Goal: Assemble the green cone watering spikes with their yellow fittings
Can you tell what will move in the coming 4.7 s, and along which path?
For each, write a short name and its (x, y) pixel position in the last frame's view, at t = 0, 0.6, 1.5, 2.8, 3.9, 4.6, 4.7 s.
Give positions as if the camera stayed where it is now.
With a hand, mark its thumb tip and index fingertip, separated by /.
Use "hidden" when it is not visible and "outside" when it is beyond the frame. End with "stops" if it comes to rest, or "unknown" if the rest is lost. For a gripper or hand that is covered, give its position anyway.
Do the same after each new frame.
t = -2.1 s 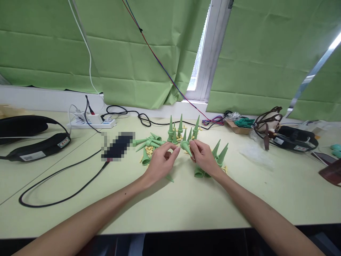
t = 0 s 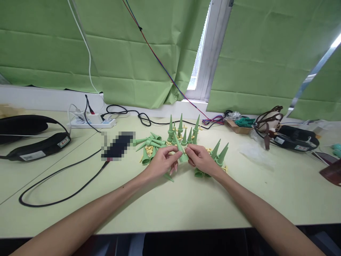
green cone watering spike: (181, 150) (181, 151) (180, 155) (180, 154) (174, 160) (174, 163) (174, 163)
left hand: (184, 152)/(180, 160) (182, 153)/(182, 155) (181, 149)/(180, 162) (183, 150)/(180, 164) (177, 152)/(178, 150) (176, 155)/(174, 164) (175, 154)/(173, 163)
right hand: (185, 148)/(193, 158) (184, 147)/(191, 160) (177, 162)/(189, 166) (178, 161)/(187, 168) (193, 141)/(197, 149) (191, 145)/(191, 149) (191, 146)/(190, 149)

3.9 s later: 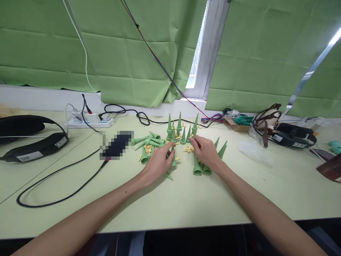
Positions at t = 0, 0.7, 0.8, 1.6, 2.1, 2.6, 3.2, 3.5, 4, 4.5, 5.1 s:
small yellow fitting: hidden hidden hidden hidden (186, 149) (187, 148) (178, 147) (177, 147) (178, 147) stops
left hand: (176, 151)/(177, 149) (175, 153)/(173, 162) (174, 153)/(172, 162) (181, 159)/(183, 161) (182, 159)/(184, 162) (181, 158)/(183, 160) (178, 149)/(176, 153) (177, 148)/(176, 155) stops
right hand: (192, 139)/(195, 148) (190, 144)/(190, 148) (190, 144)/(189, 147) (190, 150)/(187, 150) (190, 151)/(187, 152) (189, 149)/(186, 149) (181, 152)/(177, 150) stops

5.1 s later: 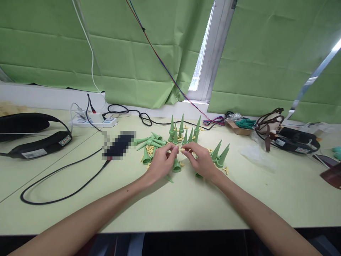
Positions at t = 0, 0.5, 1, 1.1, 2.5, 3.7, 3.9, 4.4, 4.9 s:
green cone watering spike: (176, 164) (176, 164) (176, 164) (176, 164) (177, 158) (175, 150) stops
left hand: (179, 147)/(177, 156) (179, 147)/(177, 156) (179, 147)/(177, 156) (179, 147)/(177, 157) (183, 161)/(183, 157) (180, 154)/(181, 146) stops

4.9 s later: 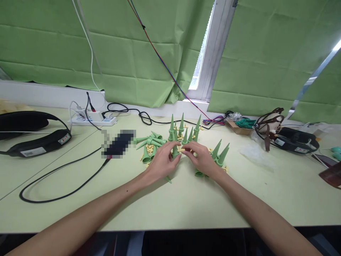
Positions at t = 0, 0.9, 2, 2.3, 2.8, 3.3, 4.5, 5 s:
right hand: (184, 151)/(182, 151) (185, 150)/(184, 154) (185, 151)/(183, 151) (185, 150)/(183, 151) (186, 148)/(190, 158) (185, 151)/(182, 149) (184, 151)/(184, 154) (184, 152)/(182, 151)

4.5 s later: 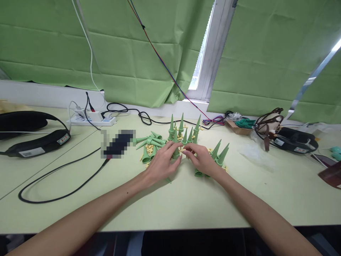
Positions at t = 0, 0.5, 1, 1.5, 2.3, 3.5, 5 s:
left hand: (180, 155)/(184, 147) (180, 155)/(184, 147) (180, 156)/(184, 148) (180, 157)/(184, 149) (180, 156)/(184, 149) (180, 156)/(184, 149) (179, 144)/(179, 145)

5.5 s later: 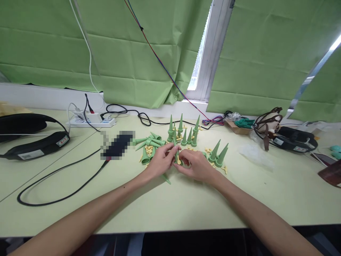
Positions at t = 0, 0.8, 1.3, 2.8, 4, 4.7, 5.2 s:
green cone watering spike: (176, 153) (176, 153) (175, 150) (195, 128) (196, 126) stops
left hand: (180, 147)/(180, 154) (180, 148)/(174, 157) (179, 147)/(174, 157) (188, 174)/(179, 181) (188, 176)/(179, 184) stops
right hand: (177, 164)/(184, 165) (179, 165)/(182, 166) (176, 163)/(182, 164) (193, 135)/(196, 142) (196, 124)/(199, 129) (194, 125)/(198, 129) (191, 133)/(190, 134)

